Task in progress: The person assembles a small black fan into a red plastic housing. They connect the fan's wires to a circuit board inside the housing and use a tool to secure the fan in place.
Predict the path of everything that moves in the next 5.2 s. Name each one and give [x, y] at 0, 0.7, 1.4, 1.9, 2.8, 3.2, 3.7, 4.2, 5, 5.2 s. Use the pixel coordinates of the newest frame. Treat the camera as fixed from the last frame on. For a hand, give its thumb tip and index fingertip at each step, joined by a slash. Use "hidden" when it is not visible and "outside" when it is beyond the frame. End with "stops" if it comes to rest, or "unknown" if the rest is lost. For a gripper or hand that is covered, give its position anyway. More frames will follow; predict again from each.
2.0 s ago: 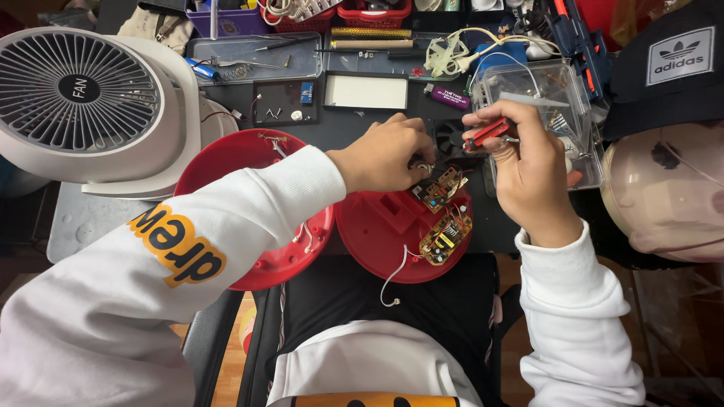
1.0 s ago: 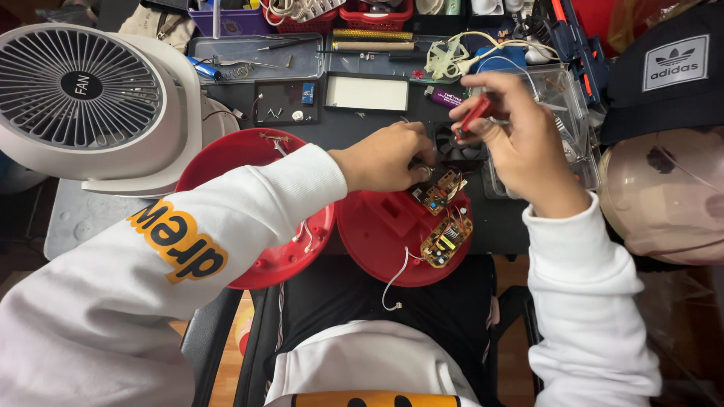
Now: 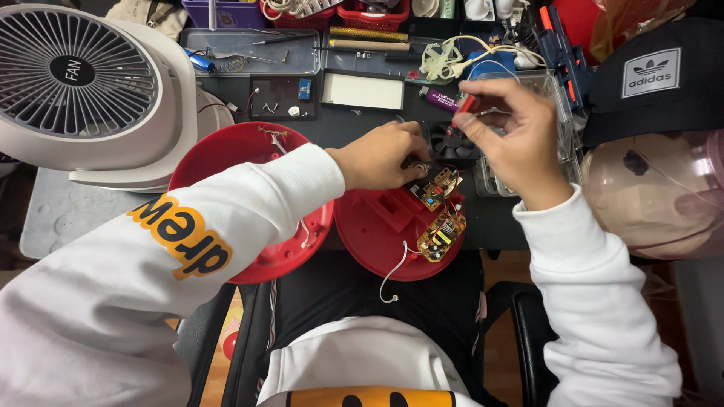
small black square fan: [450, 141] [450, 141] [450, 141] [450, 141] [450, 141] [447, 141] [449, 138] [501, 38] [504, 28] [474, 52]
red-handled screwdriver: [460, 114] [464, 119] [459, 124] [470, 126] [567, 107] hidden hidden hidden [578, 62] [550, 77]
red round base with circuit boards: [399, 220] [400, 220] [400, 220] [400, 220] [399, 218] [399, 218] [398, 216] [397, 216] [403, 201] [403, 201]
left hand: [424, 174]/[426, 164] [423, 177]/[426, 162] [425, 178]/[427, 163] [425, 177]/[426, 164] [409, 141]/[418, 136] [387, 261]/[399, 235] [362, 270]/[370, 257] [370, 273]/[375, 240] [282, 215]/[281, 178] [216, 225]/[169, 168]
right hand: [456, 116]/[462, 88] [457, 113]/[469, 88] [458, 125]/[456, 93] [462, 127]/[466, 89] [568, 103]/[556, 86] [465, 174]/[459, 144] [466, 169]/[462, 134] [497, 94]/[531, 35] [487, 86]/[548, 24] [468, 104]/[522, 44]

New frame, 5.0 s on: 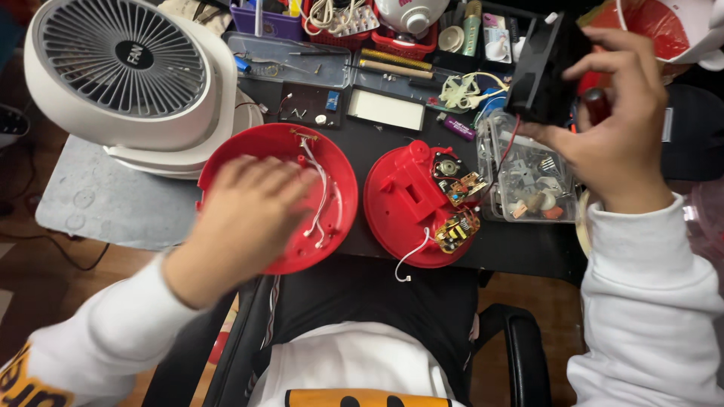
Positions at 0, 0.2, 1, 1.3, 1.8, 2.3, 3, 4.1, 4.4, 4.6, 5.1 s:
small black square fan: [541, 70] [514, 86] [290, 175] [286, 179] [290, 184] [289, 181] [286, 183] [298, 185] stops
red-handled screwdriver: [595, 106] [572, 116] hidden hidden [372, 160] [371, 159] [370, 159] [375, 159] [400, 154] [422, 186] [453, 234]
red bowl-shaped plastic housing: [279, 198] [283, 198] [296, 196] stops
left hand: [311, 211]/[315, 176] [244, 213]/[211, 154] [244, 237]/[215, 178] [247, 236]/[218, 181] [254, 235]/[223, 186] [256, 236]/[223, 186] [254, 235]/[224, 186] [290, 210]/[285, 156] [289, 208]/[291, 151] [293, 207]/[305, 161] [291, 213]/[312, 165]
right hand: [513, 117]/[572, 72] [497, 130]/[549, 85] [316, 205]/[300, 171] [307, 209]/[295, 173] [306, 206]/[291, 168] [309, 206]/[291, 174] [309, 206]/[288, 171] [310, 206]/[298, 169] [323, 193]/[323, 182] [345, 227]/[347, 217] [423, 249]/[419, 214]

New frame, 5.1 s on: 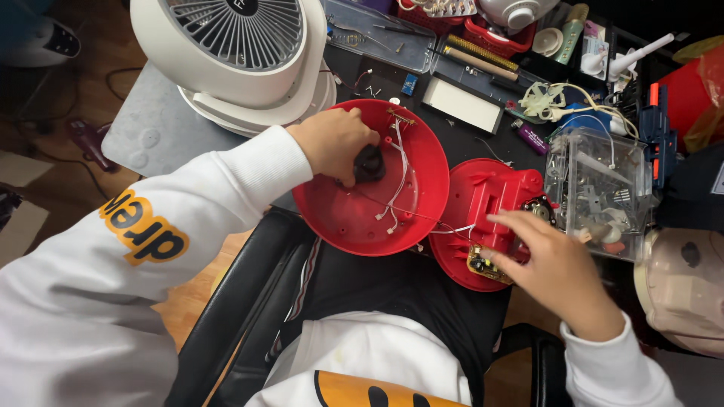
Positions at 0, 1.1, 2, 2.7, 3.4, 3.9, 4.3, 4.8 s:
red-handled screwdriver: [523, 249] outside [710, 256] [497, 171] [477, 166] [479, 174] [491, 180] hidden
left hand: [348, 191]/[377, 146] [347, 185]/[375, 147] [345, 185]/[374, 147] [347, 187]/[362, 155] [349, 192]/[357, 148] [347, 192]/[347, 144] [357, 188]/[351, 147] [361, 182]/[354, 138]
right hand: [484, 257]/[488, 220] [694, 231]/[701, 221] [626, 223]/[623, 220] [411, 178]/[409, 174] [407, 175]/[407, 174] [399, 167]/[397, 166] [407, 163]/[402, 161] [413, 163]/[404, 160]

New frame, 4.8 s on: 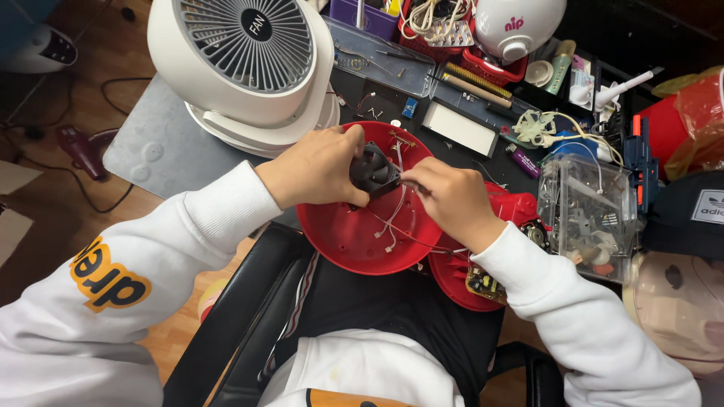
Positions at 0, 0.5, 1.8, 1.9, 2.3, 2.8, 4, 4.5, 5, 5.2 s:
red-handled screwdriver: hidden hidden [488, 188] [483, 185] [468, 180] [467, 179] [479, 169] [448, 180] [424, 179] [423, 175]
left hand: [362, 200]/[356, 157] [365, 199]/[359, 155] [354, 206]/[360, 172] [353, 205]/[360, 173] [355, 202]/[362, 173] [354, 201]/[361, 171] [349, 202]/[361, 172] stops
right hand: [412, 183]/[405, 180] [407, 184]/[403, 178] [419, 204]/[410, 199] [419, 211]/[408, 205] [418, 208]/[399, 202] [418, 207]/[398, 201] [414, 202]/[407, 193] [437, 185]/[443, 182] [415, 180]/[419, 183] [416, 176]/[420, 180]

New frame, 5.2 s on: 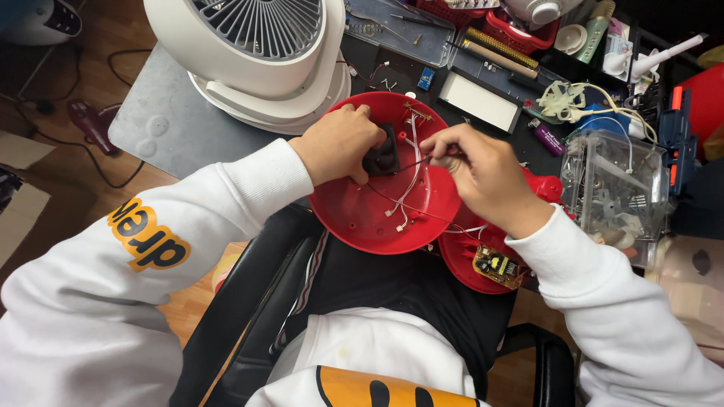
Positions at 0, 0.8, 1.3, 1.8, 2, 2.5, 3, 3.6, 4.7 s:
red-handled screwdriver: [439, 153] [422, 151] [425, 141] [418, 146] [422, 145] [420, 148] [426, 139] stops
right hand: [431, 154]/[436, 158] [415, 152]/[413, 155] [407, 152]/[411, 143] [416, 156]/[400, 137] [410, 152]/[407, 141] [405, 156]/[400, 144] [417, 142]/[418, 123] [413, 150]/[406, 132] [416, 147]/[415, 130]

